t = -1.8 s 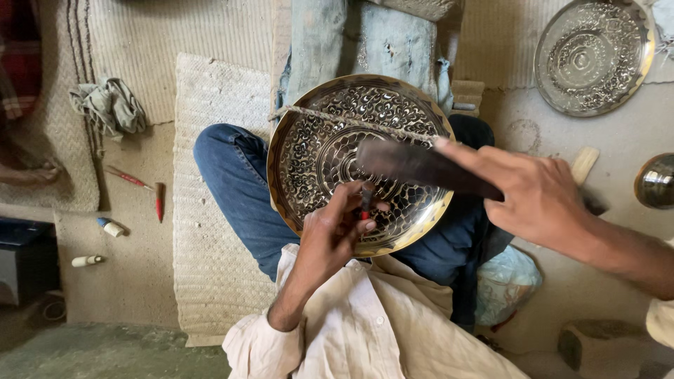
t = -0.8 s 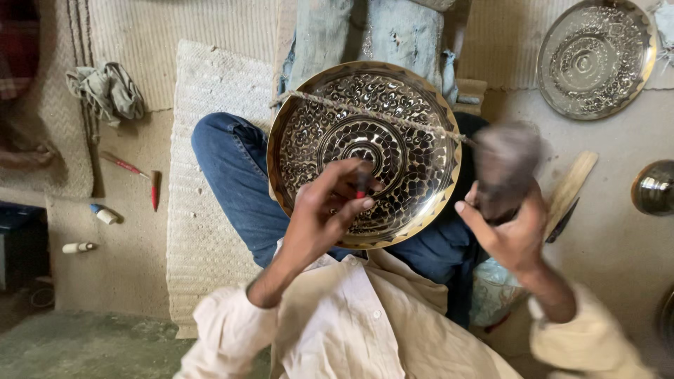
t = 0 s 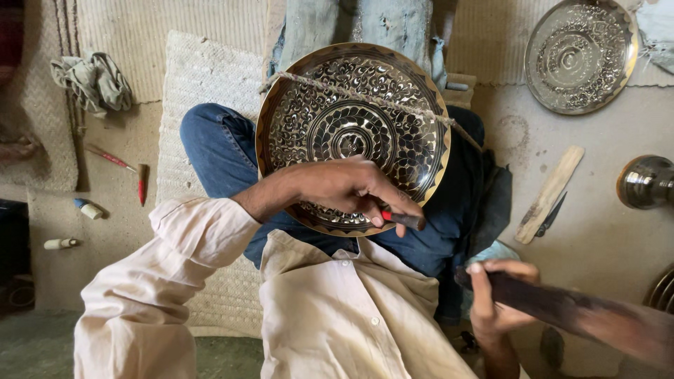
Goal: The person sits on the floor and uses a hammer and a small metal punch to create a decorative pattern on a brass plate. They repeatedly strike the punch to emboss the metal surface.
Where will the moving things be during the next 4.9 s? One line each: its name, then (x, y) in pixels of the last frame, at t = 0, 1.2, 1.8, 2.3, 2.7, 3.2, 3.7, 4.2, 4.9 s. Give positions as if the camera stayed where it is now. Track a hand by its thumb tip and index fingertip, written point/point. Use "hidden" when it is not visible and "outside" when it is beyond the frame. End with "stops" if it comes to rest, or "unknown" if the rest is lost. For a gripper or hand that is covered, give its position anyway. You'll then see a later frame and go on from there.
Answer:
dark wooden mallet stick: (574, 313) (514, 223) (489, 221) (513, 227) (515, 225) (491, 193) (514, 209) (480, 215) (515, 206)
small metal punch with red band: (401, 218) (405, 210) (403, 213) (407, 214) (406, 214) (403, 192) (406, 197) stops
left hand: (378, 223)/(422, 217) (376, 213)/(429, 206) (377, 214)/(429, 208) (375, 214)/(429, 207) (373, 216)/(424, 210) (393, 205)/(424, 178) (389, 208)/(424, 185) (383, 204)/(420, 192) (383, 207)/(425, 192)
right hand: (477, 263)/(510, 261) (483, 252)/(517, 219) (487, 257)/(521, 216) (489, 261)/(517, 220) (485, 257)/(513, 217) (454, 226)/(491, 201) (477, 245)/(525, 205) (486, 241)/(507, 198) (489, 238)/(525, 189)

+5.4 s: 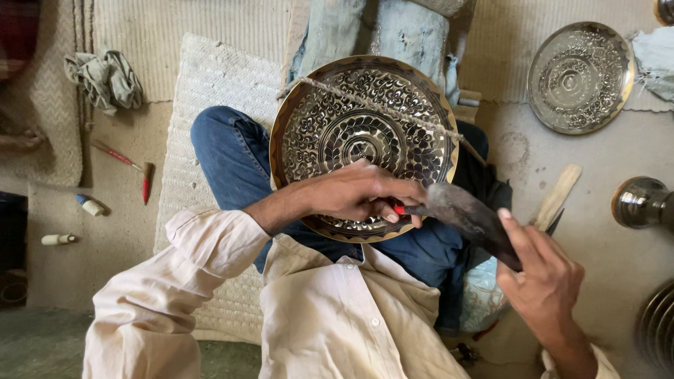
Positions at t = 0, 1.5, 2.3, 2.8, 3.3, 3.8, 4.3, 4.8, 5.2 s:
dark wooden mallet stick: (490, 230) (557, 224) (538, 204) (494, 214) (525, 205) (488, 218) (509, 226) (518, 239) (590, 292)
small metal punch with red band: (410, 210) (419, 199) (419, 196) (417, 199) (422, 199) (417, 203) (422, 192) (402, 197) (405, 214)
left hand: (381, 209)/(429, 203) (406, 213)/(435, 188) (407, 211)/(434, 186) (408, 211)/(433, 188) (405, 209)/(438, 187) (400, 210)/(428, 193) (408, 206)/(443, 183) (393, 218)/(419, 182) (392, 228)/(425, 204)
right hand: (502, 254)/(521, 211) (494, 247)/(530, 224) (497, 239)/(529, 196) (497, 240)/(528, 195) (497, 240)/(542, 190) (496, 246)/(522, 199) (458, 253)/(483, 243) (469, 259)/(497, 244) (512, 275)/(608, 276)

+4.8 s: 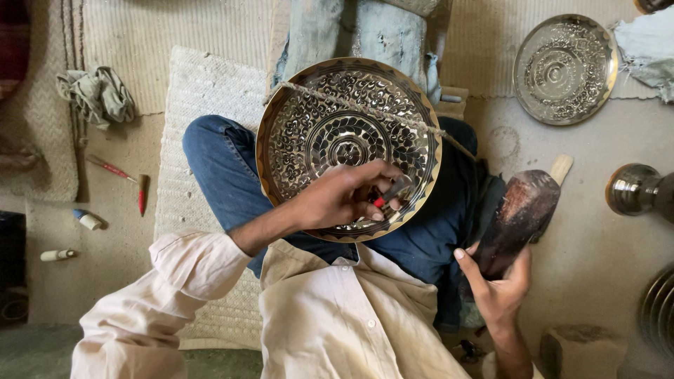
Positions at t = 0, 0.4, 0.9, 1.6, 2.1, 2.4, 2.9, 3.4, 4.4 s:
dark wooden mallet stick: (510, 230) (582, 279) (476, 214) (477, 197) (492, 187) (464, 203) (500, 190) (477, 183) (454, 179)
small metal punch with red band: (389, 194) (392, 211) (394, 202) (393, 202) (392, 204) (391, 206) (392, 206) (387, 195) (387, 191)
left hand: (381, 216)/(404, 177) (381, 225)/(412, 200) (385, 221)/(408, 192) (384, 219)/(407, 188) (386, 222)/(410, 188) (382, 221)/(410, 192) (382, 221)/(409, 194) (381, 216)/(398, 179) (382, 208)/(396, 172)
right hand: (462, 252)/(489, 235) (504, 266)/(600, 262) (472, 248)/(499, 209) (466, 240)/(493, 179) (468, 233)/(485, 182) (466, 237)/(490, 180) (468, 234)/(496, 184) (446, 216)/(484, 181) (465, 216)/(483, 152)

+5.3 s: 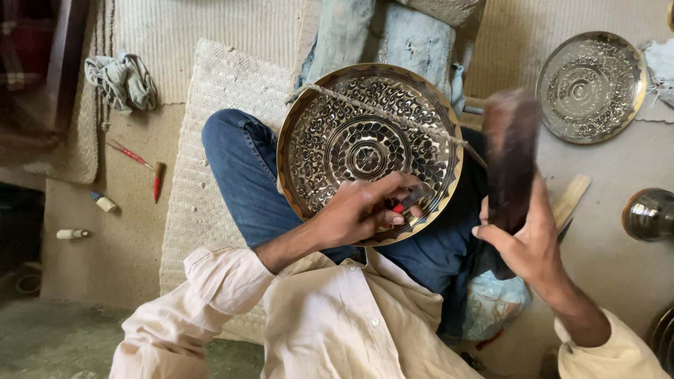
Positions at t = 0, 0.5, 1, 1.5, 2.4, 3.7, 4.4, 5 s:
dark wooden mallet stick: (510, 174) (469, 198) (493, 185) (543, 215) (514, 228) (462, 203) (455, 210) (455, 207)
small metal punch with red band: (408, 201) (407, 205) (411, 207) (342, 176) (366, 185) (378, 196) stops
left hand: (398, 218)/(419, 181) (400, 219)/(424, 185) (401, 221)/(426, 189) (351, 189)/(339, 160) (370, 201)/(371, 168) (357, 205)/(391, 175) (364, 209)/(391, 180) (371, 212)/(394, 181)
right hand: (480, 225)/(504, 163) (482, 228)/(498, 167) (478, 228)/(498, 178) (472, 214)/(487, 209) (450, 226)/(468, 225) (469, 240)/(486, 185) (473, 235)/(472, 179) (472, 235)/(473, 179)

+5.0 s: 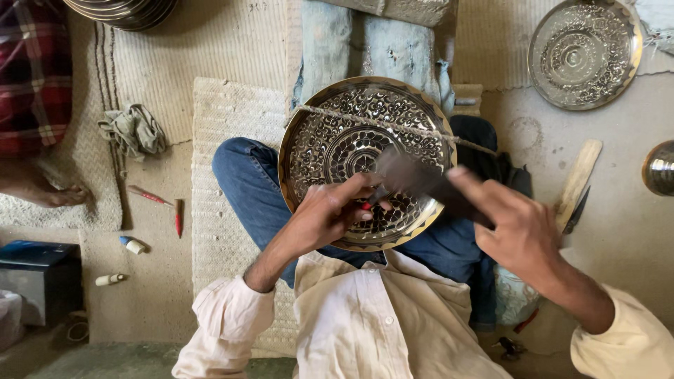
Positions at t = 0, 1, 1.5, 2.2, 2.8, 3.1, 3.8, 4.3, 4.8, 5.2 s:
dark wooden mallet stick: (453, 195) (461, 203) (490, 175) (463, 173) (453, 169) (445, 177) (468, 159) (451, 187) (520, 185) (560, 185)
small metal punch with red band: (372, 200) (371, 200) (371, 196) (367, 187) (367, 189) (369, 187) (370, 187) (370, 190) (372, 197) (378, 199)
left hand: (366, 213)/(382, 181) (363, 212)/(380, 181) (364, 211)/(378, 179) (363, 200)/(372, 169) (367, 201)/(374, 170) (365, 200)/(376, 168) (366, 201)/(378, 168) (366, 202)/(380, 170) (371, 212)/(380, 178) (370, 214)/(387, 181)
right hand: (477, 220)/(463, 165) (471, 225)/(461, 167) (470, 220)/(484, 170) (465, 208)/(487, 154) (468, 212)/(450, 156) (464, 209)/(462, 146) (465, 210)/(470, 151) (469, 210)/(468, 150) (457, 206)/(495, 183) (479, 220)/(521, 187)

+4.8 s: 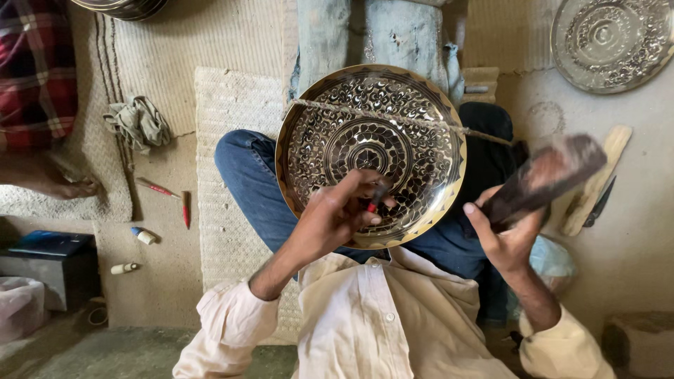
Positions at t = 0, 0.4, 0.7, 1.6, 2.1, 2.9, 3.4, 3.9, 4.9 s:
dark wooden mallet stick: (539, 183) (585, 187) (459, 205) (463, 194) (468, 169) (461, 182) (479, 162) (472, 160) (475, 149)
small metal punch with red band: (375, 200) (381, 202) (381, 203) (378, 199) (381, 197) (380, 200) (380, 201) (362, 190) (370, 191)
left hand: (374, 216)/(383, 180) (374, 217)/(391, 183) (375, 217)/(390, 184) (371, 212)/(384, 178) (372, 214)/(388, 178) (374, 215)/(389, 178) (370, 216)/(390, 182) (370, 201)/(362, 173) (375, 204)/(370, 172)
right hand: (468, 205)/(511, 181) (492, 223)/(540, 188) (478, 230)/(473, 175) (477, 212)/(469, 153) (475, 218)/(480, 149) (474, 224)/(477, 155) (480, 222)/(475, 161) (473, 204)/(498, 149) (485, 194)/(501, 128)

